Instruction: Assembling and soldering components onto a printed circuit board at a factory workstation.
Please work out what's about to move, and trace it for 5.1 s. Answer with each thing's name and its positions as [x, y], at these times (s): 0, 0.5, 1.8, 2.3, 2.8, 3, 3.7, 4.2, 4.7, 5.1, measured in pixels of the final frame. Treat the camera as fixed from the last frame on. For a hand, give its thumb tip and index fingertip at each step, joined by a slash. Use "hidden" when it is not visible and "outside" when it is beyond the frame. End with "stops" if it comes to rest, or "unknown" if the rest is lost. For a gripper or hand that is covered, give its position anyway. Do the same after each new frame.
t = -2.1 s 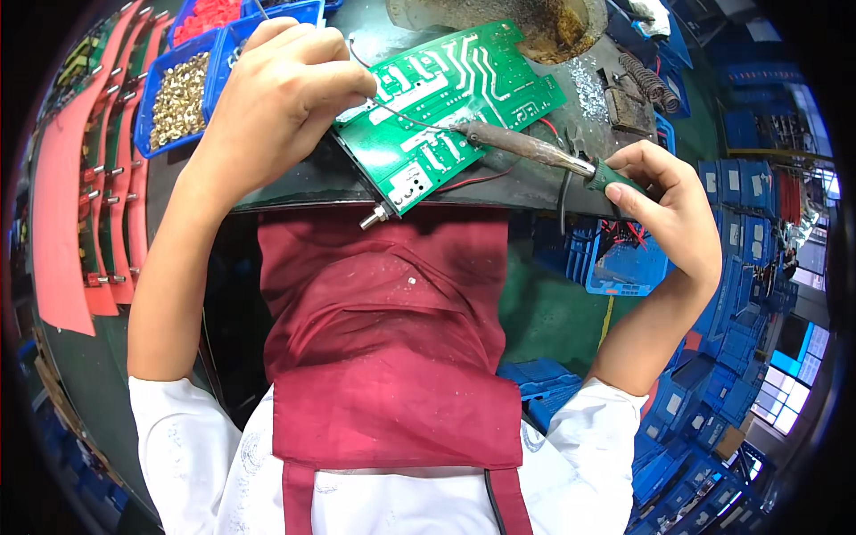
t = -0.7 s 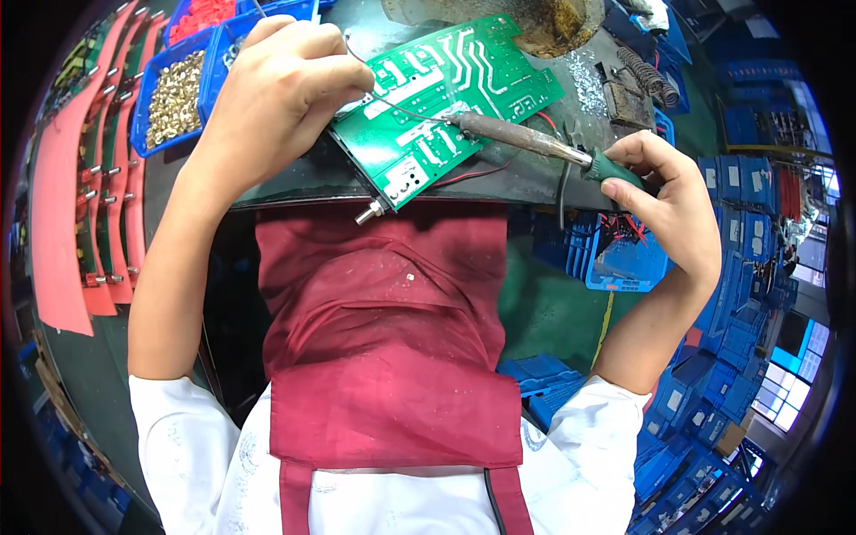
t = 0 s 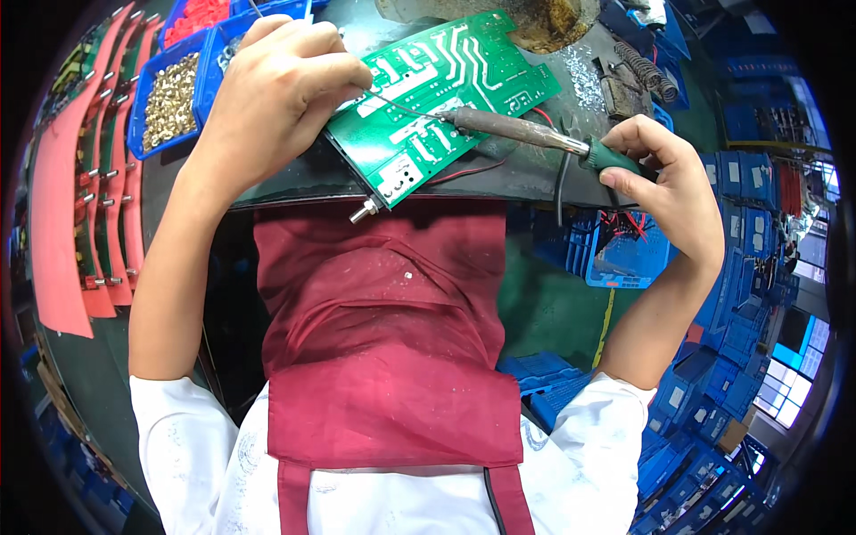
green circuit board with black end panel: [435, 104] [435, 104] [435, 104] [435, 104] [438, 100] [438, 100] [443, 97] [227, 128] hidden [48, 372]
green-handled soldering iron: [542, 136] [544, 120] [647, 150] stops
solder wire: [376, 95] [378, 88] [141, 43] [200, 41] [249, 38] stops
black and orange wire cutters: [570, 163] [570, 163] [578, 159] [515, 153] [480, 146] [479, 146] [582, 127] [551, 156] [526, 89] [539, 70]
left hand: [351, 88]/[361, 80] [355, 63]/[360, 54] [247, 32]/[242, 23] [351, 70]/[346, 41] [438, 181]/[438, 101] [438, 183]/[442, 105] [426, 166]/[455, 53] [53, 258]/[104, 182] unknown
right hand: [608, 178]/[612, 149] [603, 150]/[608, 124] [570, 182]/[621, 166] [531, 192]/[554, 145] [493, 187]/[519, 129] [491, 189]/[517, 139] [608, 166]/[599, 134] [584, 206]/[597, 150] [525, 110]/[551, 81] [420, 37]/[477, 5]

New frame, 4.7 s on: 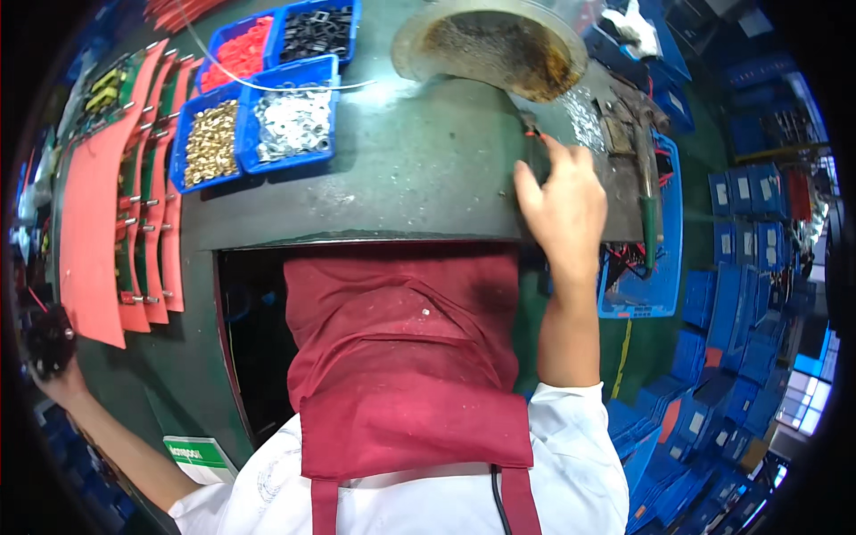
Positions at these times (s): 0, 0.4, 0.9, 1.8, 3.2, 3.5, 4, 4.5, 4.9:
green circuit board with black end panel: [43, 328] [68, 369] [82, 394] [115, 438] stops
black and orange wire cutters: [532, 136] [548, 121] [581, 152] stops
green circuit board with yellow transformers: [104, 91] [104, 91] [104, 91] hidden [513, 25] [512, 18] [502, 21] stops
pink foam sheet: [91, 227] [91, 227] [91, 227] [91, 227] [114, 222] [138, 213] [45, 251] [97, 60] outside
left hand: [39, 345]/[41, 319] [70, 364]/[65, 395] unknown
right hand: [521, 169]/[543, 140] [430, 119]/[474, 85] [273, 188]/[270, 129] [126, 276]/[91, 233] [557, 17]/[567, 22] [558, 3]/[573, 16] [485, 171]/[573, 148] [414, 144]/[450, 101] [391, 106]/[417, 65]

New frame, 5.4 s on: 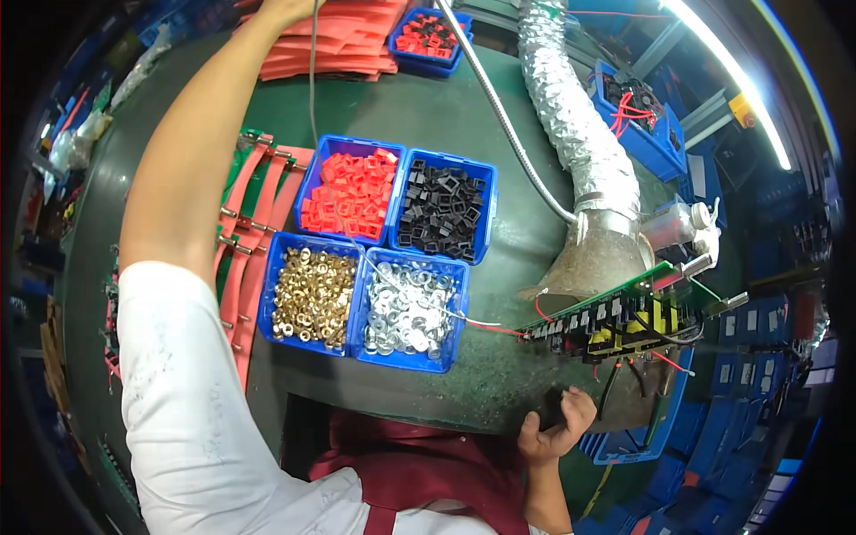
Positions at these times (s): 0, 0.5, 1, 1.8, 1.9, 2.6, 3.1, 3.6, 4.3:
pink foam sheet: [341, 16] outside stops
red plastic insulating bushing: hidden hidden hidden [225, 92] [245, 53] [678, 215] [650, 236] [640, 216] [640, 216]
black plastic insulating bushing: hidden hidden hidden [753, 266] [751, 266] [719, 250] [703, 262] [698, 249] [698, 249]
left hand: outside [337, 207]/[332, 189] [317, 224]/[325, 210] [210, 160]/[208, 137] [180, 191]/[175, 125] [741, 438]/[743, 374] [711, 425]/[704, 387] [667, 473]/[680, 452] [629, 466]/[643, 455]
right hand: [528, 411]/[563, 400] [489, 478]/[492, 484] [433, 249]/[451, 238] [770, 458]/[780, 444] [774, 426]/[780, 409] [747, 427]/[767, 380] [737, 419]/[758, 376] [732, 457]/[740, 445] [640, 435]/[641, 433]

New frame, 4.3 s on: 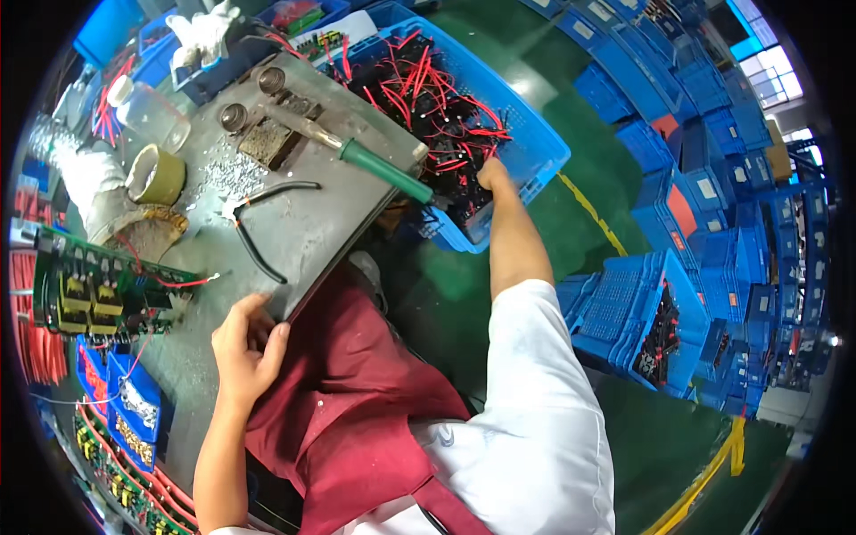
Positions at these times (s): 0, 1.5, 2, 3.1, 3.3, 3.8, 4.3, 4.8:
green circuit board with yellow transformers: [94, 294] [94, 294] [94, 294] [94, 294] [94, 294] [94, 294] [120, 320] [123, 311]
black end panel with red wires: hidden [234, 476] [97, 442] [65, 355] hidden hidden [29, 246] [29, 272]
right hand: [481, 172]/[484, 168] outside unknown

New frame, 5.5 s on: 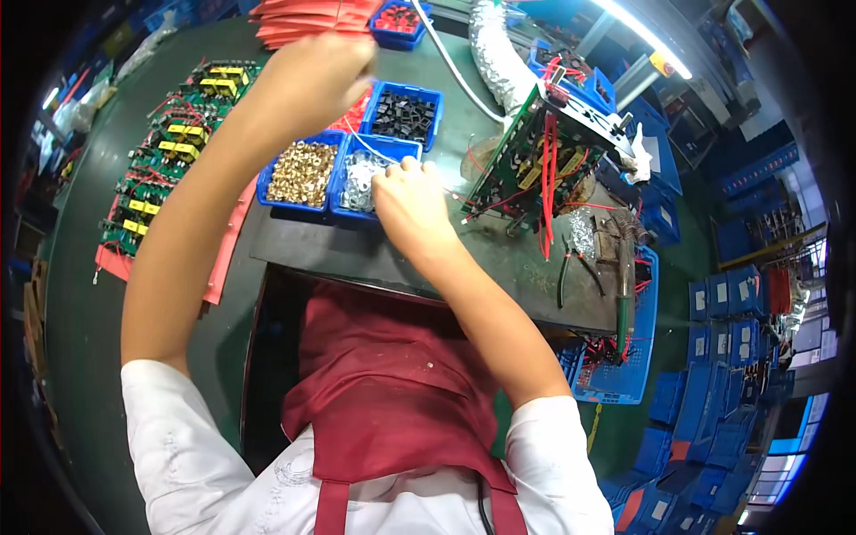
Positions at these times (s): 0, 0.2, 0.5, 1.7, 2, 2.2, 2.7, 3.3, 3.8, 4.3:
green circuit board with yellow transformers: [542, 167] [542, 167] [542, 167] [542, 167] [542, 167] [542, 167] [542, 167] [542, 167] [539, 137] [537, 150]
black end panel with red wires: [588, 118] [588, 118] [588, 118] [588, 118] [588, 118] [588, 118] [588, 118] [588, 118] [598, 125] [602, 129]
silver washer: hidden hidden hidden [567, 67] [576, 77] [579, 101] [579, 101] hidden hidden hidden
silver washer: hidden hidden hidden hidden hidden [655, 94] [679, 122] hidden hidden hidden
brass nut: hidden hidden hidden [364, 108] [514, 58] [574, 58] [633, 88] hidden hidden hidden
left hand: [364, 79]/[359, 73] [275, 177]/[274, 172] [269, 176]/[270, 174] [359, 113]/[359, 109] [513, 64]/[508, 64] [578, 62]/[569, 60] [639, 88]/[625, 83] [619, 98]/[613, 84] [577, 154]/[570, 139] [597, 168]/[592, 153]
right hand: [385, 195]/[387, 195] [375, 184]/[376, 184] [354, 175]/[362, 167] [570, 70]/[571, 57] [596, 76]/[585, 75] [655, 97]/[641, 90] [676, 128]/[672, 120] [596, 83]/[591, 72] [537, 47]/[553, 58] [573, 73]/[568, 64]

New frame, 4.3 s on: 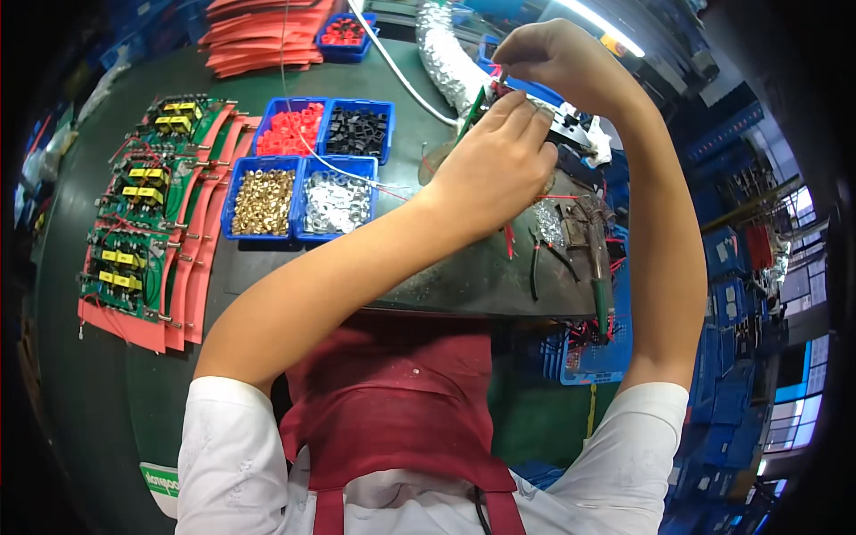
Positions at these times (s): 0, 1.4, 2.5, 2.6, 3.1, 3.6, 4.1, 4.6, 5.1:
green circuit board with yellow transformers: [488, 147] [496, 161] [492, 169] [494, 170] [499, 169] [489, 169] stops
black end panel with red wires: [551, 118] [547, 117] [537, 118] [540, 118] [541, 119] [531, 118] [531, 115] [529, 112] [535, 116]
brass nut: hidden hidden [611, 125] [613, 128] [616, 138] [598, 126] [601, 133] [597, 138] [599, 144]
left hand: [541, 164]/[535, 149] [551, 170]/[550, 156] [598, 159]/[563, 126] [593, 161]/[559, 131] [591, 166]/[554, 133] [582, 162]/[547, 128] [588, 174]/[555, 139] [585, 172]/[556, 128] [579, 172]/[546, 136]
right hand: [507, 69]/[502, 59] [538, 48]/[531, 54] [622, 134]/[613, 121] [620, 132]/[611, 119] [614, 135]/[611, 120] [636, 125]/[603, 120] [632, 145]/[603, 130] [626, 153]/[600, 150] [630, 161]/[610, 144]

